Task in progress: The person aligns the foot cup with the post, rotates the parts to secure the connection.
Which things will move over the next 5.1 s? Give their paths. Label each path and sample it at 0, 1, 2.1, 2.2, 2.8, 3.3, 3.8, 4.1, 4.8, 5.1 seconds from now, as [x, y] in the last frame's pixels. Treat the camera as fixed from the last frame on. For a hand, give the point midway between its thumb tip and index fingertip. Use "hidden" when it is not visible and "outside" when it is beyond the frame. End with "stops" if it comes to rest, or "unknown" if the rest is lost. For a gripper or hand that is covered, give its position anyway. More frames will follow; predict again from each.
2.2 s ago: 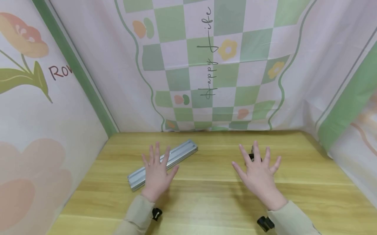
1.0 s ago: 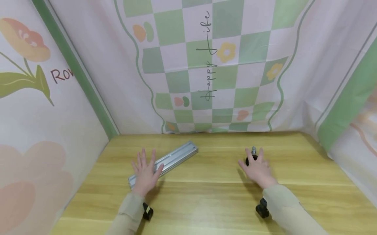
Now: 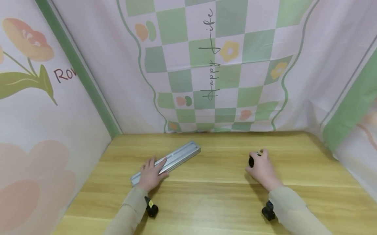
silver aluminum profile post: [166, 164] [167, 164] [191, 149] [196, 149] [218, 157] [215, 159] stops
black foot cup with threaded stem: [253, 159] [259, 171] [260, 172] [260, 172] [267, 161] [271, 125] [256, 98] [242, 100] [227, 97] [223, 96]
left hand: [175, 165] [187, 160] [201, 142] [204, 142] [224, 152] [221, 158] stops
right hand: [256, 160] [268, 161] [269, 162] [269, 162] [278, 152] [286, 114] [270, 82] [252, 82] [225, 88] [220, 88]

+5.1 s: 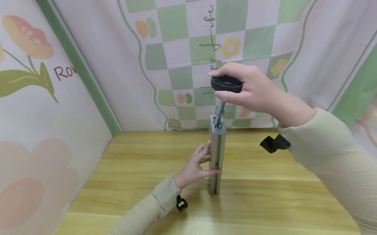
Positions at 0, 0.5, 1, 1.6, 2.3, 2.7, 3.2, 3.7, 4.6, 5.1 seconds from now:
black foot cup with threaded stem: [224, 93] [221, 94] [216, 95] [218, 94] [216, 94] [217, 95] stops
right hand: [221, 85] [217, 87] [213, 89] [218, 76] [223, 77] [220, 82] [224, 80] [227, 83] [236, 79] [231, 79]

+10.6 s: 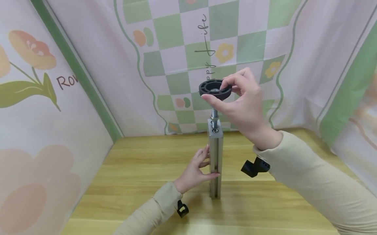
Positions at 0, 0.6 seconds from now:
right hand: [222, 95] [223, 79]

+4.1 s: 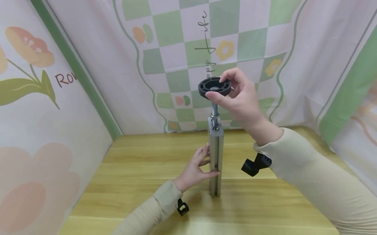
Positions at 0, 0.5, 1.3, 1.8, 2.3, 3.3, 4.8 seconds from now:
right hand: [220, 89] [221, 79] [226, 83] [230, 87] [225, 90] [223, 78] [228, 85]

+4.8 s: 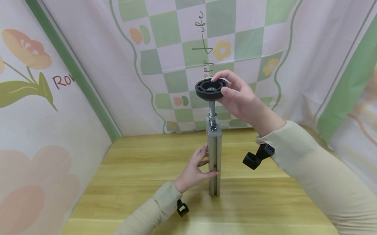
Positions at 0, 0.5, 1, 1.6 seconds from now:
right hand: [224, 85] [221, 85] [219, 85] [220, 73]

